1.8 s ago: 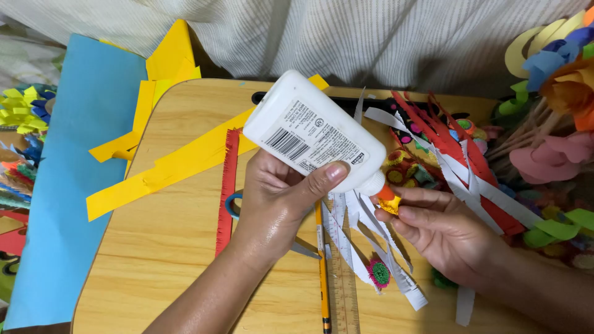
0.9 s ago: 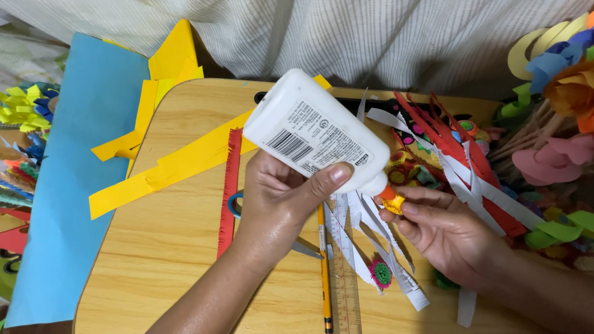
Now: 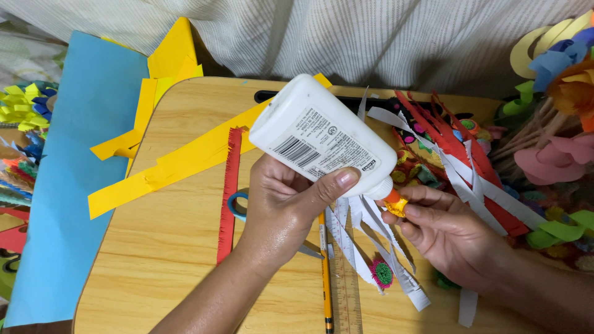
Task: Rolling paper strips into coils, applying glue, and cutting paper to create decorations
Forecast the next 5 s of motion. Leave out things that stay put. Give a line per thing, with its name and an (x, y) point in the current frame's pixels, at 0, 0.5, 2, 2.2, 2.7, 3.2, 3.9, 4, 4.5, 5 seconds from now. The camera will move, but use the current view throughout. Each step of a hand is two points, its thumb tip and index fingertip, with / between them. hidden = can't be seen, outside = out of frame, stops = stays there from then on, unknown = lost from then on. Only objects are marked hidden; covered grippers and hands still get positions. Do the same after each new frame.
white glue bottle with orange tip: (325, 140) (326, 141) (302, 122) (375, 136) (405, 97) (404, 117) stops
yellow paper coil: (396, 207) (395, 208) (397, 209) (385, 222) (382, 232) (383, 227) (387, 213) (393, 206) (417, 191) (397, 237)
red fringed paper strip: (228, 193) (228, 193) (228, 193) (228, 193) (228, 193) (228, 193) (193, 215) (190, 234) (232, 303) (367, 224)
left hand: (352, 176)/(352, 159) (355, 179)/(354, 161) (337, 161)/(336, 143) (351, 117)/(371, 91) (385, 116)/(402, 115) (382, 79)/(396, 87) (240, 139)/(217, 137) (263, 155)/(249, 146) (348, 202)/(348, 193) (365, 216)/(366, 221)
right hand: (411, 213)/(399, 195) (407, 212)/(393, 195) (408, 214)/(391, 199) (397, 228)/(386, 211) (395, 237)/(384, 221) (398, 232)/(386, 218) (403, 220)/(388, 203) (406, 220)/(392, 197) (425, 214)/(415, 184) (405, 257)/(394, 229)

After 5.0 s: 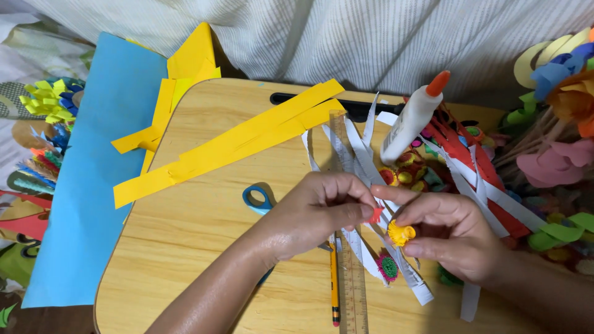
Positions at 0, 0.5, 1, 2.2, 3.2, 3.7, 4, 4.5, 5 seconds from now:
yellow paper coil: (401, 233) (397, 230) (394, 230) (393, 219) (397, 218) (396, 216) (395, 216) (395, 221) (395, 224)
red fringed paper strip: (375, 214) (368, 204) (345, 202) (260, 247) (262, 247) (261, 246) (258, 246) stops
left hand: (372, 211)/(372, 216) (365, 200)/(363, 203) (362, 201)/(360, 201) (379, 219)/(375, 221) (386, 220)/(377, 224) (385, 218)/(376, 222) (378, 221)/(376, 220) (378, 221)/(373, 220) (373, 219)/(374, 220)
right hand: (408, 252)/(399, 225) (403, 250)/(395, 220) (400, 249)/(392, 222) (393, 236)/(384, 207) (398, 233)/(391, 213) (398, 229)/(390, 211) (398, 230)/(390, 213) (398, 234)/(390, 216) (398, 234)/(388, 221)

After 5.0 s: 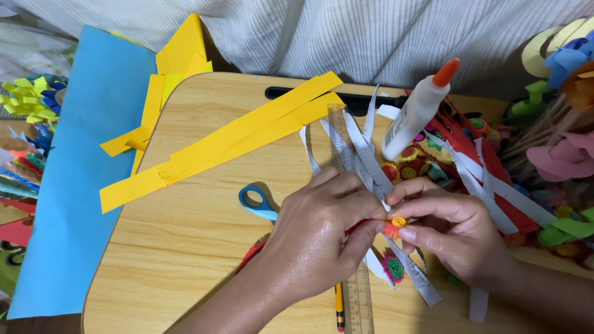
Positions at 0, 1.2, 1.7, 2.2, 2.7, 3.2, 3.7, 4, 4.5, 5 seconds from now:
yellow paper coil: (398, 223) (396, 225) (393, 253) (391, 250) (383, 219) (381, 215) (372, 202) (369, 197) (371, 201) (371, 202)
red fringed paper strip: (253, 252) (254, 251) (256, 247) (254, 246) (251, 245) (246, 250) (372, 205) (369, 201) (363, 202) (334, 208)
left hand: (377, 220)/(379, 222) (379, 223)/(377, 225) (376, 231)/(399, 241) (375, 231)/(391, 230) (363, 203)/(369, 203) (361, 199)/(361, 205) (351, 188)/(350, 196) (347, 183)/(344, 196) (379, 202)/(342, 201) (355, 213)/(341, 214)
right hand: (402, 234)/(391, 220) (403, 237)/(396, 224) (400, 249)/(393, 244) (398, 246)/(384, 230) (399, 228)/(388, 218) (393, 235)/(381, 209) (385, 214)/(373, 193) (381, 215)/(370, 185) (380, 205)/(368, 196) (379, 202)/(370, 197)

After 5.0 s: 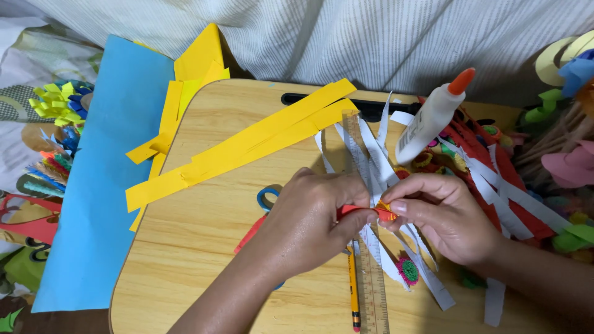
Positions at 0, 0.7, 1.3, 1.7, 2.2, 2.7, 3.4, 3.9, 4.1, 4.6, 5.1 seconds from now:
yellow paper coil: (386, 207) (385, 212) (391, 221) (389, 219) (392, 220) (393, 221) (396, 232) (390, 215) (388, 205) (391, 203) (394, 207)
red fringed paper strip: (351, 212) (275, 173) (284, 174) (278, 178) (286, 172) (293, 167) (300, 166) (299, 162) stops
left hand: (373, 217)/(359, 216) (374, 210)/(359, 211) (383, 212)/(370, 211) (379, 214)/(366, 216) (384, 210)/(372, 213) (388, 214)/(372, 213) (391, 228)/(390, 223) (384, 214)/(380, 208) (379, 203)/(376, 202) stops
right hand: (394, 207)/(385, 201) (392, 209)/(382, 205) (396, 218)/(387, 217) (395, 216)/(386, 212) (397, 217)/(388, 213) (402, 223)/(389, 216) (403, 233)/(399, 221) (401, 214)/(391, 203) (398, 211)/(395, 197) (390, 224)/(391, 199) (390, 222)/(391, 206)

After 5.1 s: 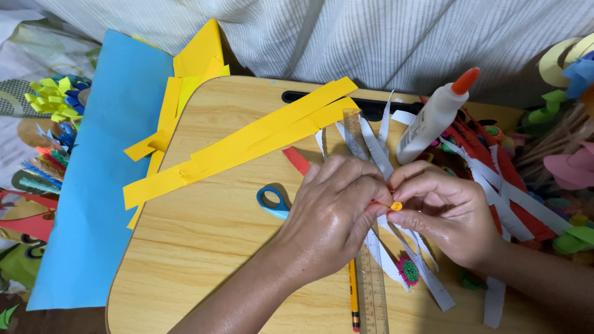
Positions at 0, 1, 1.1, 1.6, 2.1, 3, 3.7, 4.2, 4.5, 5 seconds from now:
yellow paper coil: (396, 206) (398, 204) (397, 203) (396, 203) (396, 202) hidden (382, 192) (386, 197) (390, 205) (394, 197)
red fringed paper strip: (298, 161) (294, 166) (293, 165) (292, 167) (279, 174) (289, 160) (285, 156) (289, 158) (295, 166) (282, 183)
left hand: (385, 203)/(383, 201) (384, 195)/(383, 199) (384, 195)/(382, 197) (381, 197)/(381, 198) (385, 198)/(377, 194) (383, 202)/(401, 197) (384, 195)/(379, 184) (393, 198)/(377, 189) (408, 207)/(383, 200) (395, 204)/(375, 206)
right hand: (392, 221)/(394, 205) (392, 219)/(397, 200) (393, 218)/(399, 199) (394, 215)/(396, 198) (395, 213)/(394, 196) (397, 210)/(388, 179) (405, 201)/(391, 183) (407, 202)/(391, 187) (399, 207)/(394, 198) (403, 199)/(398, 190)

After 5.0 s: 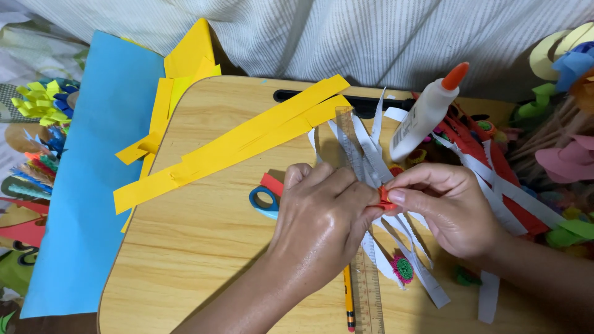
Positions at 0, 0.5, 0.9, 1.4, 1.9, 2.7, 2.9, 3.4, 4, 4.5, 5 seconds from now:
yellow paper coil: (387, 196) (386, 203) (386, 213) (389, 213) (384, 217) (374, 198) (381, 202) (386, 198) (385, 208) (384, 209) (384, 223)
red fringed paper strip: (273, 185) (254, 182) (259, 183) (264, 169) (290, 163) (268, 182) (273, 188) (266, 199) (264, 179) (264, 177) (280, 165)
left hand: (386, 203)/(366, 206) (377, 201)/(362, 207) (378, 204)/(364, 210) (377, 207)/(372, 201) (374, 208)/(392, 199) (375, 193)/(356, 199) (383, 192)/(363, 207) (381, 207)/(363, 206) (375, 208)/(364, 210) (372, 209)/(361, 210) (368, 211)/(392, 215)
right hand: (396, 197)/(391, 188) (392, 205)/(387, 196) (390, 215)/(387, 207) (396, 218)/(382, 206) (394, 215)/(368, 162) (395, 203)/(377, 190) (389, 206)/(380, 200) (394, 198)/(386, 189) (390, 206)/(384, 199) (393, 218)/(378, 204) (391, 222)/(369, 182)

